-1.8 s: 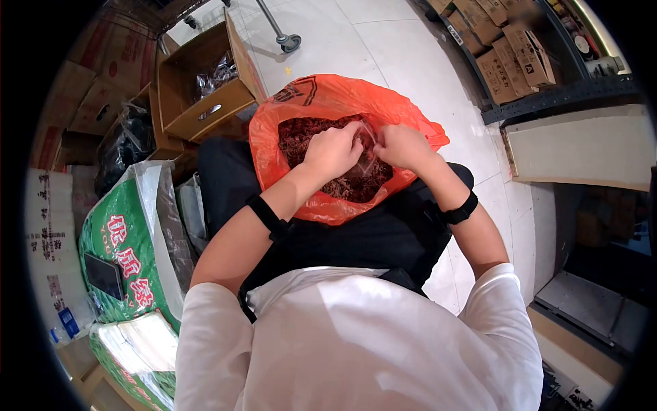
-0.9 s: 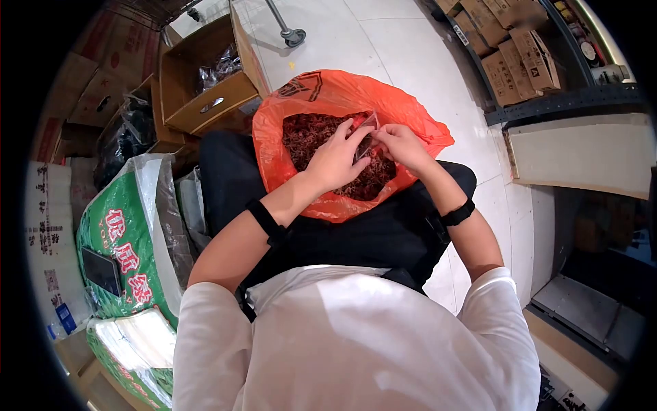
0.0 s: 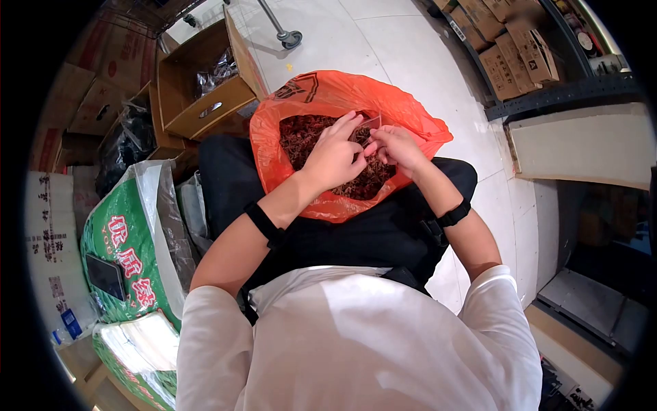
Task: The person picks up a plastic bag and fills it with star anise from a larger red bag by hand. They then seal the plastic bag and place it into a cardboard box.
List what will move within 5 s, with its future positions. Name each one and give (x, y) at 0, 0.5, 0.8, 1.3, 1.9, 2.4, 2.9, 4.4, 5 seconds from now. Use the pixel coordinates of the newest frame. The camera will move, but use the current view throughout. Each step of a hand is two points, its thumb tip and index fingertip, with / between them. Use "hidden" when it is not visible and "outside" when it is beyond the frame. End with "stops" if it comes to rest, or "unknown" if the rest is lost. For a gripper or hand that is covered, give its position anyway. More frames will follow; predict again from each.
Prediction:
left hand: (359, 154)/(361, 148) (353, 153)/(351, 152) (352, 151)/(352, 148) (355, 159)/(355, 156) (348, 155)/(349, 151) (343, 163)/(347, 157) (375, 160)/(372, 158) (349, 161)/(345, 163) (351, 162)/(348, 166)

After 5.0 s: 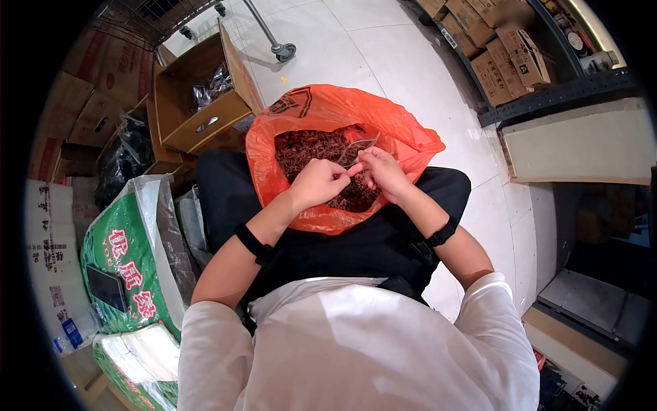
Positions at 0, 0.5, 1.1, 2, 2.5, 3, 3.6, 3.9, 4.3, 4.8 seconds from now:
clear zip bag of star anise: (354, 164) (352, 165) (352, 167) (304, 148) (302, 150) (304, 152) (337, 165) (359, 159) (365, 168) (364, 172)
handful of star anise: hidden hidden hidden hidden hidden hidden (377, 160) (401, 136) (381, 147) (373, 156)
left hand: (345, 176)/(342, 179) (339, 176)/(335, 177) (350, 168)/(346, 143) (297, 153)/(291, 149) (297, 154)/(292, 150) (299, 158)/(293, 154) (323, 162)/(321, 158) (349, 157)/(348, 154) (358, 160)/(357, 157) (355, 169)/(355, 164)
right hand: (362, 148)/(360, 156) (358, 151)/(356, 161) (361, 147)/(359, 160) (350, 151)/(349, 136) (349, 165)/(351, 155) (348, 181)/(352, 173) (368, 166)/(368, 161) (390, 148)/(391, 140) (379, 156)/(374, 140) (375, 164)/(371, 147)

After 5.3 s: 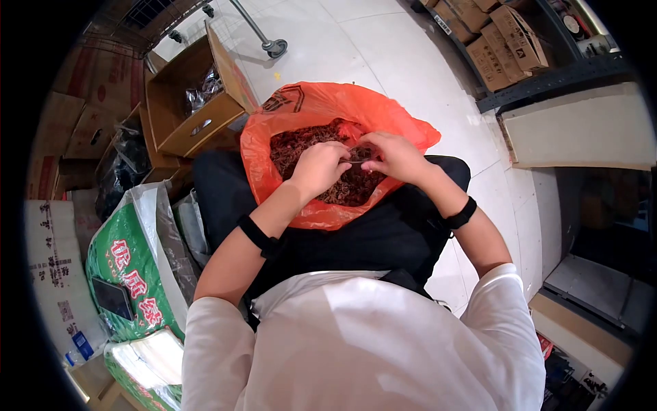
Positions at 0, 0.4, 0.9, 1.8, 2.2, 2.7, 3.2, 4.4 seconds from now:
clear zip bag of star anise: (356, 169) (354, 166) (350, 164) (349, 166) (352, 166) (356, 165) (321, 121) (198, 91)
left hand: (348, 162)/(346, 157) (350, 152)/(347, 137) (338, 150)/(336, 146) (343, 152)/(340, 149) (342, 150)/(341, 149) (349, 156)/(349, 144) (280, 104)/(290, 106) (228, 152)/(196, 150)
right hand: (365, 162)/(362, 141) (363, 153)/(366, 148) (362, 154)/(362, 144) (356, 152)/(356, 148) (364, 152)/(363, 148) (369, 151)/(368, 145) (384, 124)/(374, 131) (356, 155)/(362, 146)

